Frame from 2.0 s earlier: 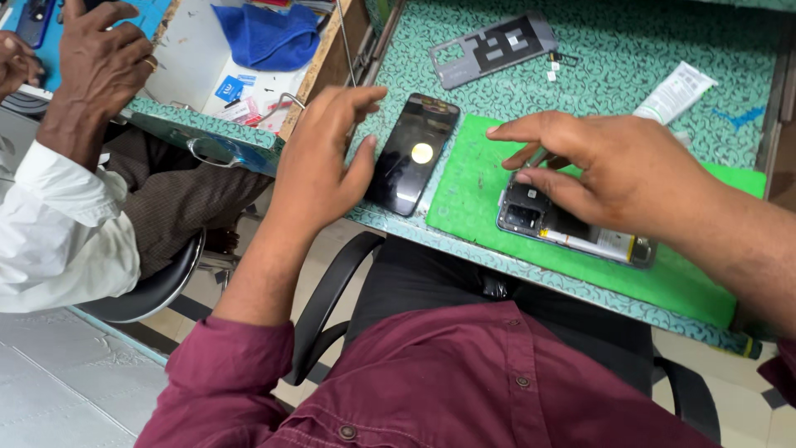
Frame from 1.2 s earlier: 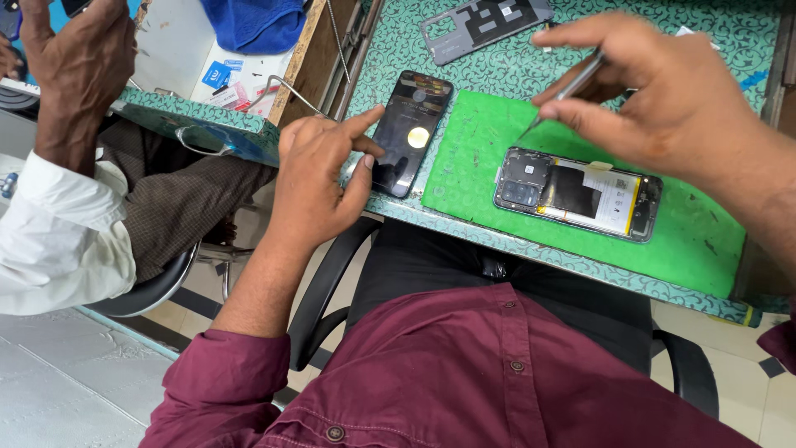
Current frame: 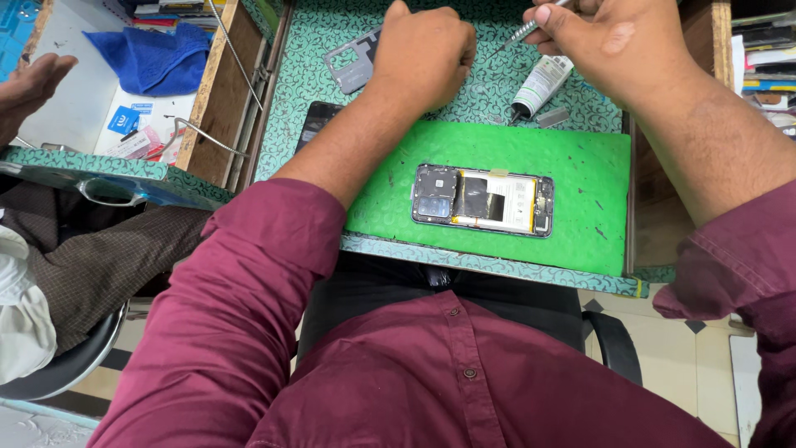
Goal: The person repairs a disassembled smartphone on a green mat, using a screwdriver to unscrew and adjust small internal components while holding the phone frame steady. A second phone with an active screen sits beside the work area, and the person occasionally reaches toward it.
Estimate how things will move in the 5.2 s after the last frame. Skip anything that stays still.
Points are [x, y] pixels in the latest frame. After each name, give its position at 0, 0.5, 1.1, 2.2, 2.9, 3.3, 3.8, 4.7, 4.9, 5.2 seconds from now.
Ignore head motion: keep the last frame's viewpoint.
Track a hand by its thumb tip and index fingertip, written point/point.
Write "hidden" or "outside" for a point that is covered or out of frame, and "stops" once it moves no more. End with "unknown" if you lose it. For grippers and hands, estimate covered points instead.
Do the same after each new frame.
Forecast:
silver precision screwdriver: [532, 25] [546, 12] outside hidden [496, 81] [462, 133] [454, 149] [460, 149] [459, 173] [455, 183]
left hand: [457, 64]/[460, 69] [471, 58]/[467, 45] [455, 23]/[451, 29] [459, 39]/[458, 30] [430, 148]/[408, 126] [422, 191]/[390, 179] [400, 217]/[400, 201] [411, 230]/[412, 190] [411, 235]/[415, 199] [411, 234]/[415, 201]
right hand: [538, 7]/[531, 5] outside outside unknown

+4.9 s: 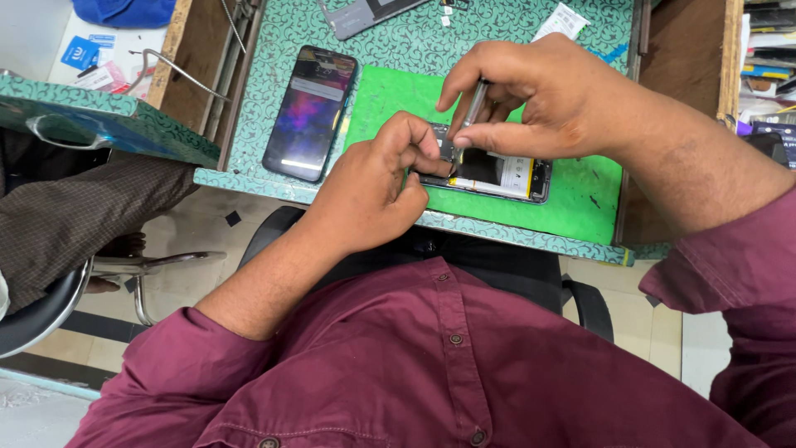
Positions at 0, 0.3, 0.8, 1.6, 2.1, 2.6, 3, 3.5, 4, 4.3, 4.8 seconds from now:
silver precision screwdriver: [471, 116] [466, 127] [463, 135] [475, 113] [485, 91] [503, 65] [504, 50] [500, 48] [505, 47] [513, 40] [509, 52]
left hand: [414, 183]/[421, 144] [413, 183]/[421, 147] [416, 176]/[425, 134] [440, 178]/[435, 162] [434, 156]/[420, 145] [430, 137]/[413, 134] [431, 127]/[407, 122] [429, 121]/[409, 119] [426, 122]/[407, 121] [421, 117]/[402, 117] [416, 121]/[399, 118]
right hand: [468, 141]/[452, 102] [465, 154]/[454, 119] [461, 164]/[450, 134] [469, 137]/[468, 105] [477, 107]/[488, 79] [487, 84]/[509, 59] [487, 67]/[514, 47] [488, 61]/[509, 46] [483, 65]/[515, 41] [496, 58]/[519, 35] [516, 52]/[528, 28]

